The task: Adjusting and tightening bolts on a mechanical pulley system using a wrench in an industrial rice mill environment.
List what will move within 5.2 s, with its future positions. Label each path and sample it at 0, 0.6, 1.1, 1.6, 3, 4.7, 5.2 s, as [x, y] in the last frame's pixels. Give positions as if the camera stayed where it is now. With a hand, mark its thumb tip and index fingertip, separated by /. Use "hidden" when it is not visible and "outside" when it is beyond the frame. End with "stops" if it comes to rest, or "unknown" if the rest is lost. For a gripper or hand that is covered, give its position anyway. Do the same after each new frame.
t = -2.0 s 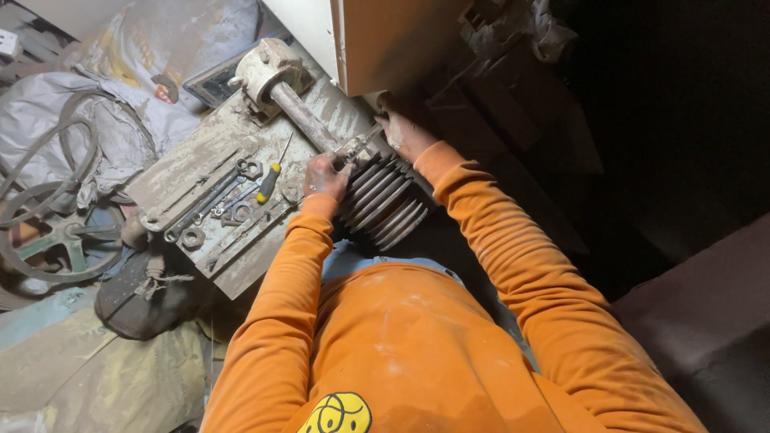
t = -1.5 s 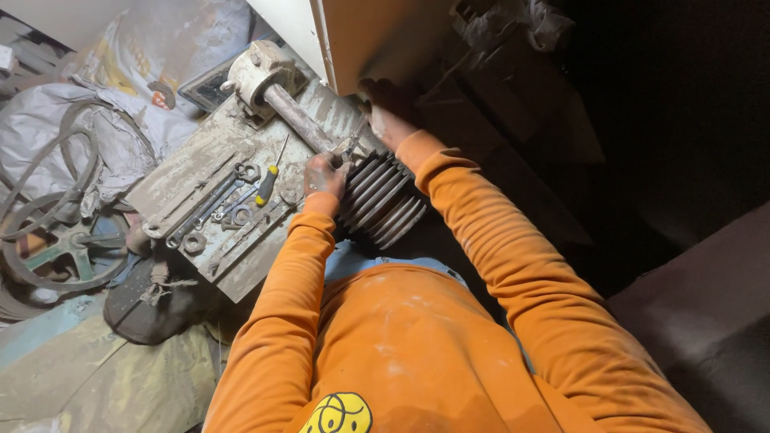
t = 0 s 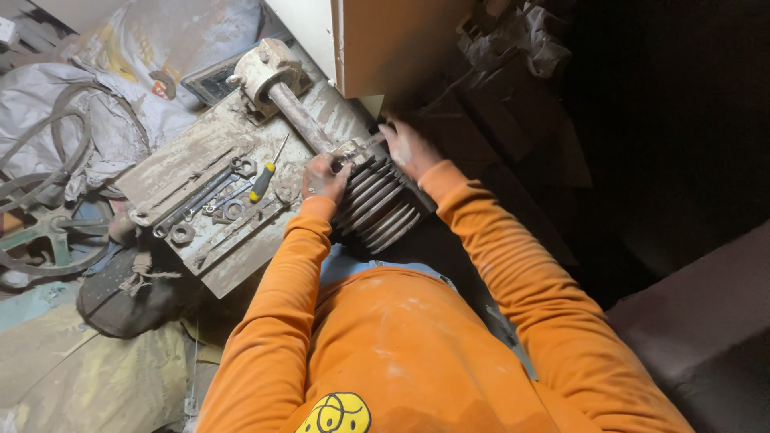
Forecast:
silver combination wrench: [371, 147] [360, 142] [378, 185] [373, 159] [378, 183] [376, 145] [359, 143]
right hand: [392, 122]/[381, 123] [383, 104]/[364, 113] [396, 195]/[399, 194] [379, 147]/[380, 140] [388, 192]/[394, 189] [395, 119]/[398, 111] [371, 99]/[369, 99]

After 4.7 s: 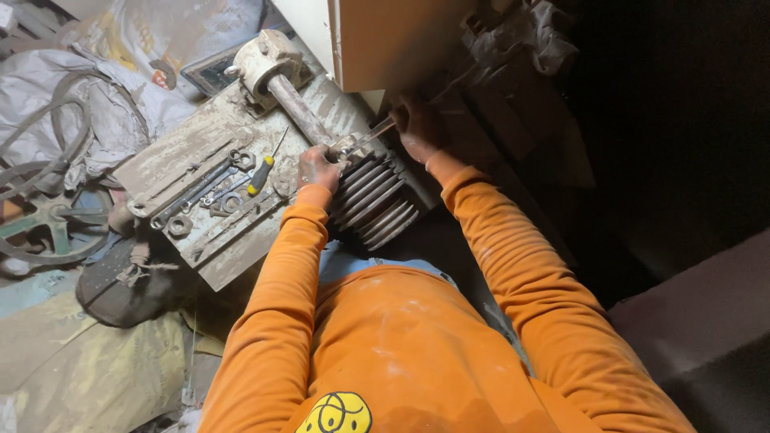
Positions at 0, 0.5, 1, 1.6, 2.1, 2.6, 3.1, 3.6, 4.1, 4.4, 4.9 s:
silver combination wrench: [369, 136] [353, 134] [370, 148] [374, 180] [370, 132] [384, 139] [367, 177] [365, 179] [358, 134] [367, 124] [377, 165]
left hand: [343, 160]/[333, 153] [348, 159]/[335, 156] [348, 162]/[335, 153] [348, 164]/[341, 144] [359, 160]/[343, 152] [357, 158]/[343, 152] [355, 163]/[346, 137] [349, 163]/[340, 139] [351, 159]/[337, 148] [352, 160]/[337, 151] [353, 162]/[338, 140]
right hand: [390, 110]/[393, 101] [365, 88]/[363, 88] [398, 142]/[397, 134] [392, 198]/[403, 191] [385, 112]/[390, 99] [414, 133]/[411, 119] [386, 188]/[397, 186] [386, 196]/[400, 188] [372, 116]/[373, 101] [390, 88]/[388, 83] [401, 165]/[409, 156]

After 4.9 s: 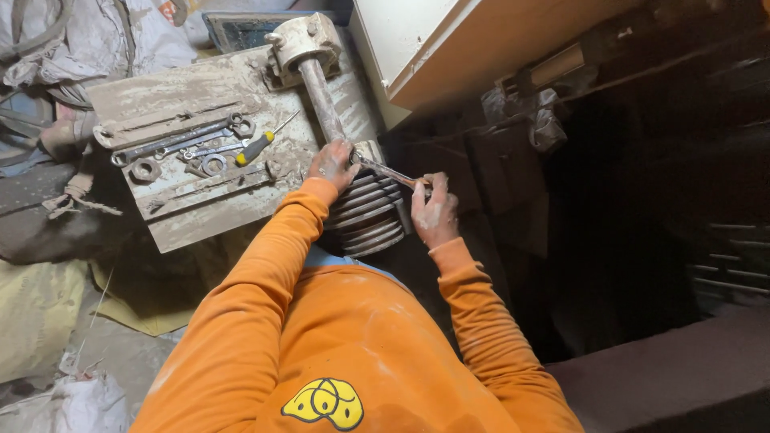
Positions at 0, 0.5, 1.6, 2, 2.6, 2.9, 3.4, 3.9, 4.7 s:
silver combination wrench: [393, 176] [378, 176] [245, 265] [239, 258] [327, 234] [333, 225] [328, 222] [316, 219] [323, 222]
left hand: [357, 167]/[348, 142] [350, 170]/[345, 148] [179, 301]/[190, 300] [159, 288]/[165, 290] [264, 231]/[260, 222] [319, 205]/[319, 194] [315, 210]/[324, 185] [306, 213]/[307, 201] [315, 222]/[320, 190]
right hand: [417, 182]/[424, 176] [396, 176]/[395, 175] [263, 275]/[263, 265] [256, 271]/[261, 270] [329, 255]/[333, 249] [332, 244]/[333, 241] [331, 235]/[331, 234] [320, 235]/[317, 237] [295, 238]/[297, 228]

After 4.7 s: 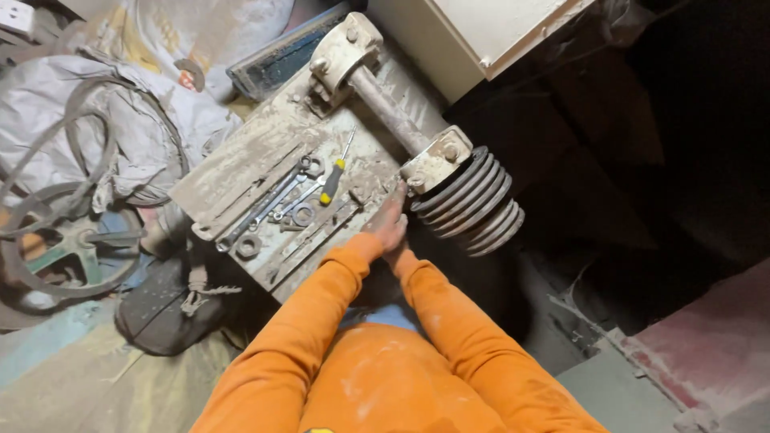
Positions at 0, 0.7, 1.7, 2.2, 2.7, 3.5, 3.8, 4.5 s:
silver combination wrench: [411, 218] [423, 222] [415, 225] [392, 225] [390, 230] [406, 228] [395, 239] [414, 235]
left hand: [402, 220]/[397, 184] [410, 201]/[403, 186] [409, 201]/[404, 201] [410, 202]/[405, 198] [403, 201]/[399, 198] [407, 209]/[399, 198] [400, 211]/[392, 204] [406, 204]/[402, 198]
right hand: [379, 236]/[378, 225] [429, 242]/[429, 234] [417, 240]/[411, 240] [383, 236]/[378, 236] [382, 241]/[378, 236] [392, 239]/[397, 228] [388, 251]/[393, 240] [420, 256]/[416, 253]

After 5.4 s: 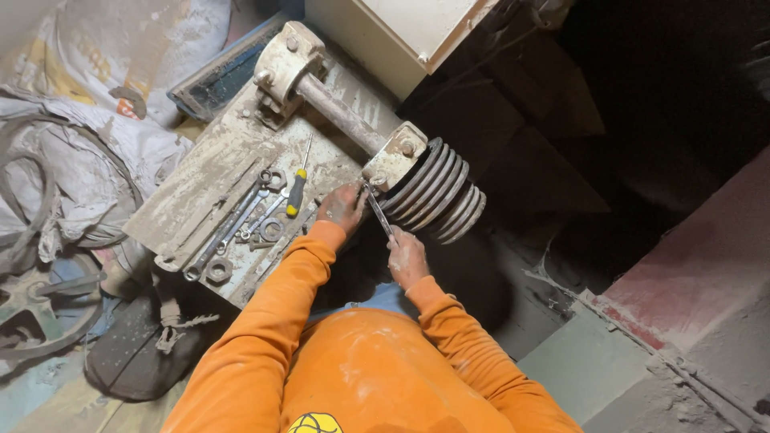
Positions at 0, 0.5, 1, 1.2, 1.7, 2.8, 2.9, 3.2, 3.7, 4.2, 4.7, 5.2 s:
silver combination wrench: [381, 218] [380, 217] [384, 216] [383, 220] [378, 215] [375, 215] [368, 219] [365, 230] [373, 217] [380, 216] [378, 220] [377, 222]
left hand: [365, 195]/[358, 186] [365, 209]/[364, 184] [373, 197]/[366, 181] [373, 194]/[368, 181] [370, 190]/[367, 181] [374, 191]/[369, 188] [375, 195]/[370, 191] [376, 201]/[372, 194] [365, 194]/[365, 189] stops
right hand: [393, 239]/[388, 232] [388, 235]/[383, 233] [391, 234]/[389, 235] [388, 235]/[386, 235] [382, 232]/[382, 233] [373, 229]/[372, 230] [365, 231]/[366, 231] [360, 237]/[360, 236] [370, 234]/[368, 242] [386, 236]/[383, 230] [379, 231]/[377, 225] [379, 233]/[376, 233]

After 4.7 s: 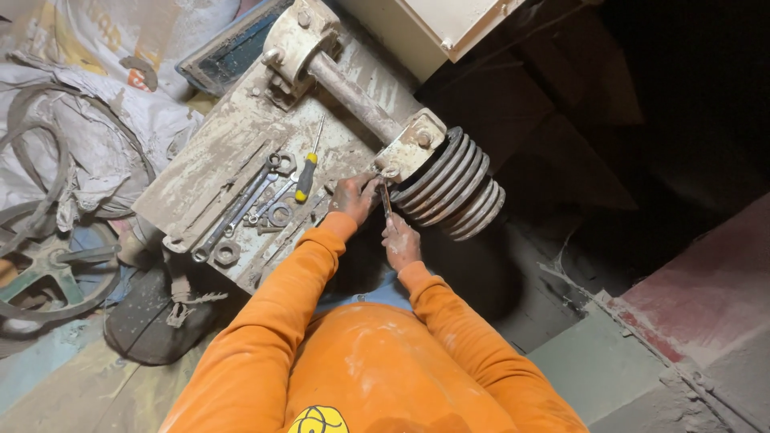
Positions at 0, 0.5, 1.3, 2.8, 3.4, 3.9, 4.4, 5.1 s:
silver combination wrench: [387, 207] [386, 208] [387, 205] [368, 218] [390, 212] [389, 210] [380, 211] [363, 223]
left hand: [378, 179]/[374, 174] [379, 186]/[374, 178] [379, 185]/[375, 177] [381, 188]/[378, 181] [379, 188]/[376, 184] [376, 188]/[372, 183] [378, 185]/[375, 182] [383, 196]/[375, 191]
right hand: [389, 218]/[386, 211] [388, 219]/[384, 218] [391, 222]/[389, 214] [366, 226]/[365, 221] [393, 229]/[392, 226] [392, 225]/[390, 221] [380, 227]/[375, 226] [350, 221]/[353, 219]

